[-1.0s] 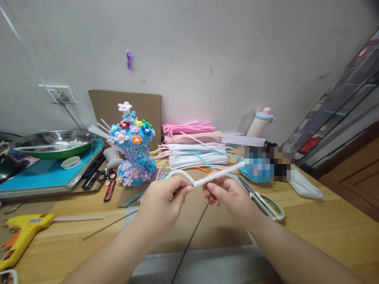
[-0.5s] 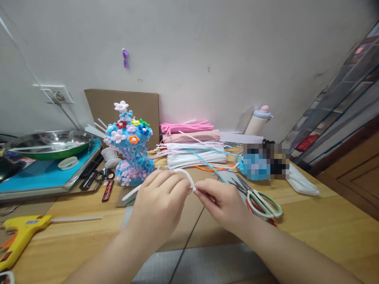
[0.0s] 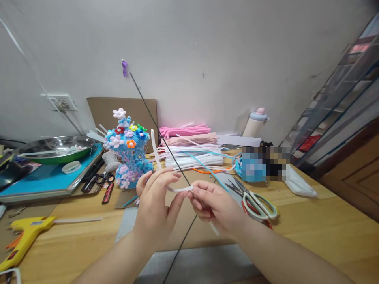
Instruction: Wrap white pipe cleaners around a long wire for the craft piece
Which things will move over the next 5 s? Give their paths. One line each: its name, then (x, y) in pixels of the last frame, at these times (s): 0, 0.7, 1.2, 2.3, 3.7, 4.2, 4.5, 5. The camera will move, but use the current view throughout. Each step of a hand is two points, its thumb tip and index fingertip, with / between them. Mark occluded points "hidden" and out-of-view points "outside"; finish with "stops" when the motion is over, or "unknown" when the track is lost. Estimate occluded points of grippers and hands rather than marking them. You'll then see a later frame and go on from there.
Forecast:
long dark wire: (179, 169) (184, 220) (182, 183) (184, 191) (164, 174) (170, 208) (179, 203) (166, 198)
white pipe cleaner: (170, 188) (163, 203) (169, 226) (178, 218) (157, 174) (162, 197) (162, 205) (168, 217)
left hand: (181, 188)/(182, 184) (143, 207)/(138, 218) (159, 251)/(167, 258) (172, 234)/(170, 247) (123, 193)/(123, 187) (157, 203)/(160, 184) (157, 211)/(157, 215) (162, 224)/(165, 233)
right hand: (191, 187)/(192, 198) (206, 209)/(207, 217) (199, 189)/(197, 191) (202, 191)/(204, 197) (198, 191)/(195, 198) (188, 206)/(187, 206) (188, 204)/(186, 205) (187, 203)/(189, 212)

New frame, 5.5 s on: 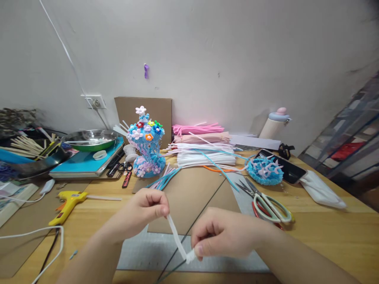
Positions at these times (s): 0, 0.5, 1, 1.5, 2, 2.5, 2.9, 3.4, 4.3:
long dark wire: (179, 266) (181, 171) (200, 187) (190, 177) (193, 181) (194, 182) (194, 183) (196, 182) (184, 192)
white pipe cleaner: (174, 231) (194, 162) (206, 168) (185, 199) (176, 197) (175, 197) (174, 198) (174, 198) (169, 204)
left hand: (172, 210)/(163, 221) (160, 195)/(166, 190) (202, 176)/(203, 171) (194, 200)/(195, 198) (182, 198)/(184, 198) (184, 201)/(186, 199) (184, 203)/(186, 203) (184, 201)/(188, 202) (194, 205)/(192, 202)
right hand: (197, 255)/(198, 261) (205, 178)/(203, 184) (204, 189)/(202, 192) (204, 187)/(199, 194) (205, 206)/(206, 206) (204, 199)/(202, 212) (203, 207)/(205, 210) (203, 204)/(202, 215) (196, 206)/(194, 221)

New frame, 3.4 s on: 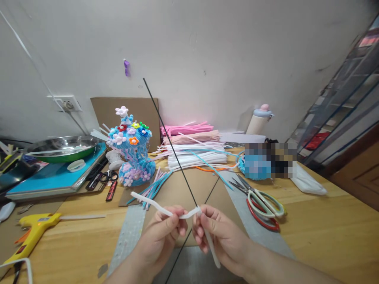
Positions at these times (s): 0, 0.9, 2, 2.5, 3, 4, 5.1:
long dark wire: (189, 189) (177, 202) (176, 203) (175, 204) (174, 202) (177, 205) (175, 206)
white pipe cleaner: (166, 211) (161, 219) (163, 218) (164, 206) (160, 207) (160, 219) (164, 213)
left hand: (178, 214)/(183, 213) (189, 217)/(187, 212) (187, 218)/(184, 223) (184, 215)/(185, 215) (181, 213)/(178, 212) (189, 217)/(186, 217) (185, 218)/(182, 219)
right hand: (199, 215)/(199, 226) (192, 218)/(191, 235) (189, 231)/(194, 236) (191, 227)/(195, 233) (189, 226)/(192, 231) (189, 228)/(197, 233) (192, 229)/(196, 251)

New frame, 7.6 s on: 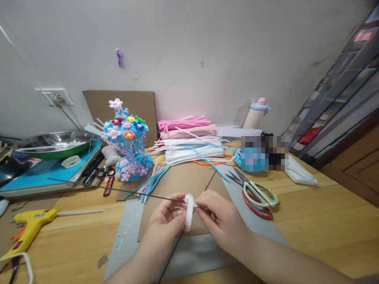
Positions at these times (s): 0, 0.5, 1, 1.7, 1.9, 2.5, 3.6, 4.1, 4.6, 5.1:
long dark wire: (175, 200) (180, 201) (179, 199) (180, 192) (182, 200) (179, 195) (176, 204) (177, 199) (171, 219) (178, 200)
white pipe cleaner: (189, 207) (187, 221) (188, 209) (192, 180) (187, 185) (184, 227) (182, 195) (178, 219) (180, 217) (183, 193)
left hand: (189, 209)/(185, 201) (192, 212)/(189, 222) (188, 211)/(187, 218) (170, 201)/(170, 195) (180, 211)/(177, 198) (186, 223)/(189, 221) (189, 213)/(179, 193) (187, 215)/(188, 212) (183, 206)/(183, 203) (189, 209)/(181, 195)
right hand: (199, 209)/(193, 211) (200, 207)/(194, 207) (195, 210)/(199, 219) (198, 205)/(198, 211) (197, 207)/(195, 209) (194, 207)/(195, 216) (196, 213)/(197, 219) (195, 211)/(193, 218) (192, 230)/(195, 240) (198, 205)/(198, 209)

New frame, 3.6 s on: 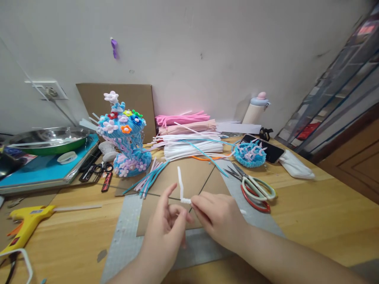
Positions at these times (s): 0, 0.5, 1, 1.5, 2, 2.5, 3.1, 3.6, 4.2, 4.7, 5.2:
long dark wire: (175, 199) (177, 193) (170, 213) (177, 195) (177, 197) (173, 196) (177, 186) (178, 205) (177, 188) (168, 202) (164, 222)
white pipe cleaner: (182, 190) (178, 213) (180, 211) (183, 188) (178, 210) (181, 204) (186, 187) (177, 200) (182, 197) (180, 207) (176, 219)
left hand: (188, 207)/(179, 188) (187, 210)/(188, 206) (183, 201)/(183, 198) (189, 203)/(180, 190) (187, 206)/(186, 202) (179, 198)/(182, 202) (186, 205)/(187, 209) (183, 198)/(184, 197) (181, 206)/(178, 210) (178, 195)/(174, 196) (178, 194)/(179, 184)
right hand: (195, 207)/(196, 213) (195, 205)/(193, 212) (191, 224)/(194, 234) (198, 200)/(197, 203) (194, 206)/(193, 212) (193, 213)/(195, 223) (200, 199)/(199, 203) (192, 209)/(195, 213) (196, 197)/(195, 203) (192, 213)/(196, 220) (193, 220)/(193, 227)

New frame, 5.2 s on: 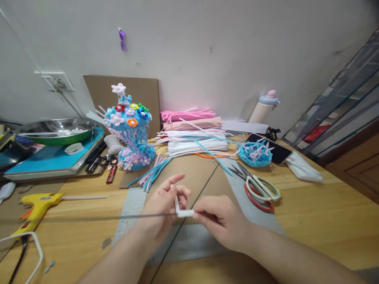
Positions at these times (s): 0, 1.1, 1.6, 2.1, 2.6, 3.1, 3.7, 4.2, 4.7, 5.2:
long dark wire: (167, 215) (187, 203) (185, 183) (175, 232) (183, 187) (187, 203) (185, 181) (173, 239) (182, 185) (187, 206)
white pipe cleaner: (179, 212) (186, 198) (192, 195) (188, 223) (192, 186) (187, 200) (193, 192) (188, 227) (193, 186) (186, 202)
left hand: (182, 188)/(182, 179) (188, 197)/(183, 188) (186, 206)/(187, 206) (190, 201)/(185, 207) (195, 200)/(193, 209) (189, 200)/(188, 198) (190, 197)/(183, 201) (195, 214)/(189, 215) (185, 196)/(183, 200) (189, 199)/(186, 195)
right hand: (196, 215)/(195, 221) (195, 207)/(196, 212) (201, 193)/(199, 198) (198, 232)/(199, 238) (201, 197)/(199, 200) (196, 207)/(197, 213) (202, 193)/(200, 198) (200, 233)/(198, 242) (203, 196)/(199, 196) (195, 211)/(193, 212)

